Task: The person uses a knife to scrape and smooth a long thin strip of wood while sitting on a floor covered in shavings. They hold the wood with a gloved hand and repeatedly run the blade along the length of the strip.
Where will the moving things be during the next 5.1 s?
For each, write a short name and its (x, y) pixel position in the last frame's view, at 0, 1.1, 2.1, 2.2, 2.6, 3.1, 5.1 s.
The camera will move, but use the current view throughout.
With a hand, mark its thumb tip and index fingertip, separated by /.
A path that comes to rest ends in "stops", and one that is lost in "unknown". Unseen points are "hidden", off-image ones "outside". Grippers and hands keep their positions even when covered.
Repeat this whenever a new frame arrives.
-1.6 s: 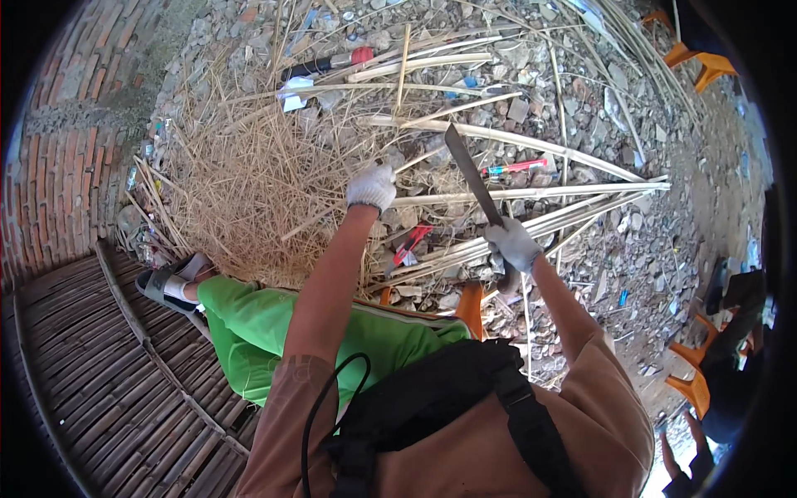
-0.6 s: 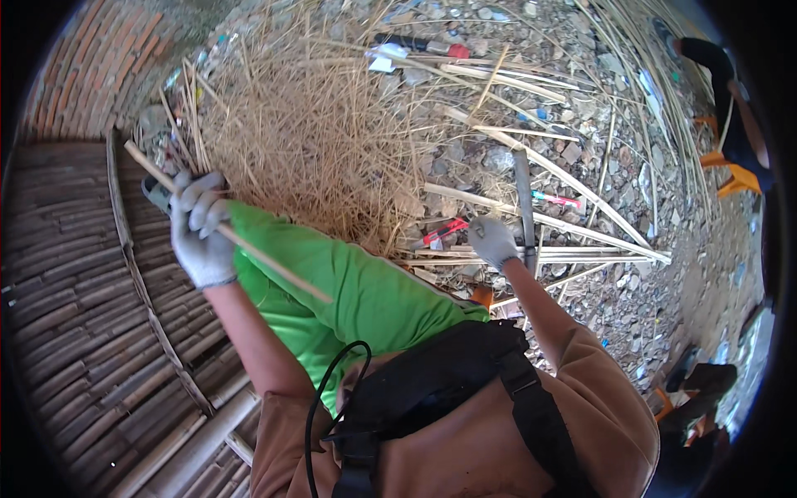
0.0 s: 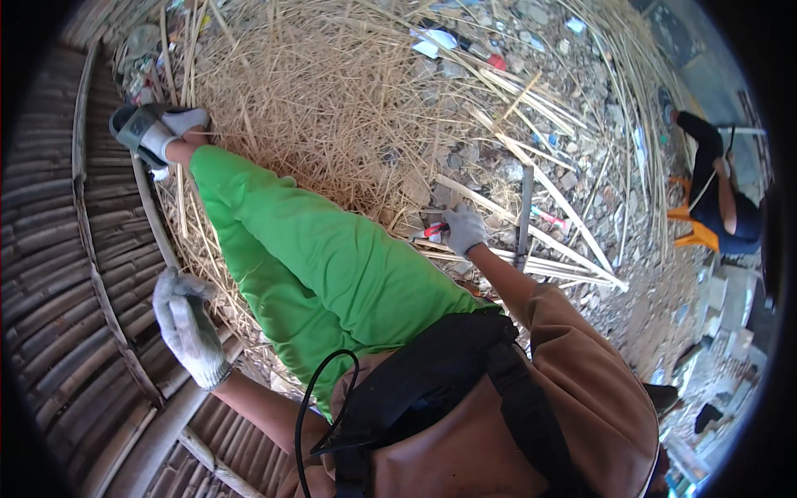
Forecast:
wide long bamboo strip: (554, 193) (554, 193) (554, 193) (554, 193) (554, 193) (554, 193) (398, 131)
thin long bamboo strip: (455, 60) (455, 60) (444, 57) (428, 59) (427, 52) (380, 118) (390, 83)
short thin bamboo stick: (538, 152) (531, 147) (435, 169) stops
left hand: (177, 307)/(166, 276) (308, 164)/(344, 157) (328, 156)/(355, 152) (330, 155)/(356, 151) (379, 120)/(359, 98) (401, 118)/(406, 114) (240, 82)/(262, 80)
right hand: (450, 232)/(447, 221) (521, 156)/(524, 150) (512, 126)/(524, 109) (512, 121)/(521, 113) (541, 118)/(541, 114) (506, 225)/(508, 221) (460, 151)/(459, 126)

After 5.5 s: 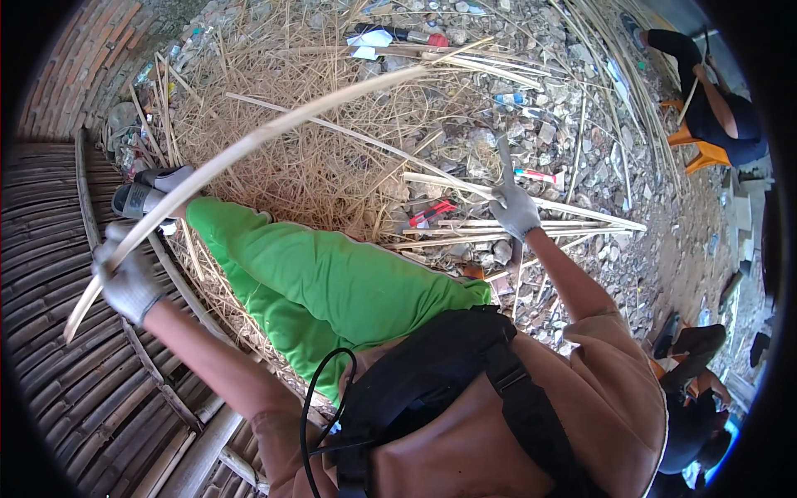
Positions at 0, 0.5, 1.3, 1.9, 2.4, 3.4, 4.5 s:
long dark knife: (511, 193) (515, 192) (442, 165) (424, 147) (377, 168) hidden hidden
wide long bamboo strip: (255, 137) (121, 261) (72, 268) (53, 205) (41, 304) (65, 218) (69, 213)
left hand: (97, 255)/(103, 264) (66, 313)/(73, 314) unknown
right hand: (496, 198)/(498, 191) (510, 215)/(513, 214) (455, 179)/(450, 180) (442, 176)/(444, 172) (391, 195)/(396, 183) (273, 195)/(287, 199) (246, 207)/(262, 206)

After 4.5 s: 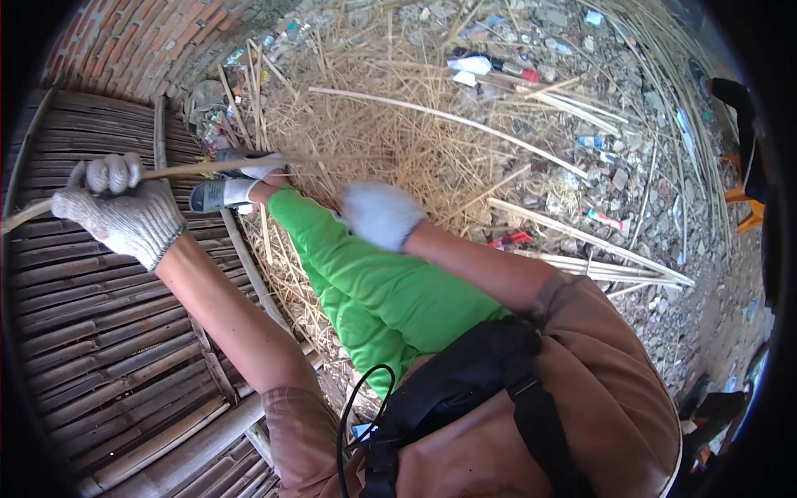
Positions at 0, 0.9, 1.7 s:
long dark knife: hidden (255, 179) (381, 177)
wide long bamboo strip: (205, 167) (221, 161) (216, 162)
left hand: (51, 219)/(85, 189) (52, 188)/(87, 181) (43, 180)/(81, 171)
right hand: (345, 205)/(359, 207) (314, 202)/(333, 209) (388, 188)/(398, 193)

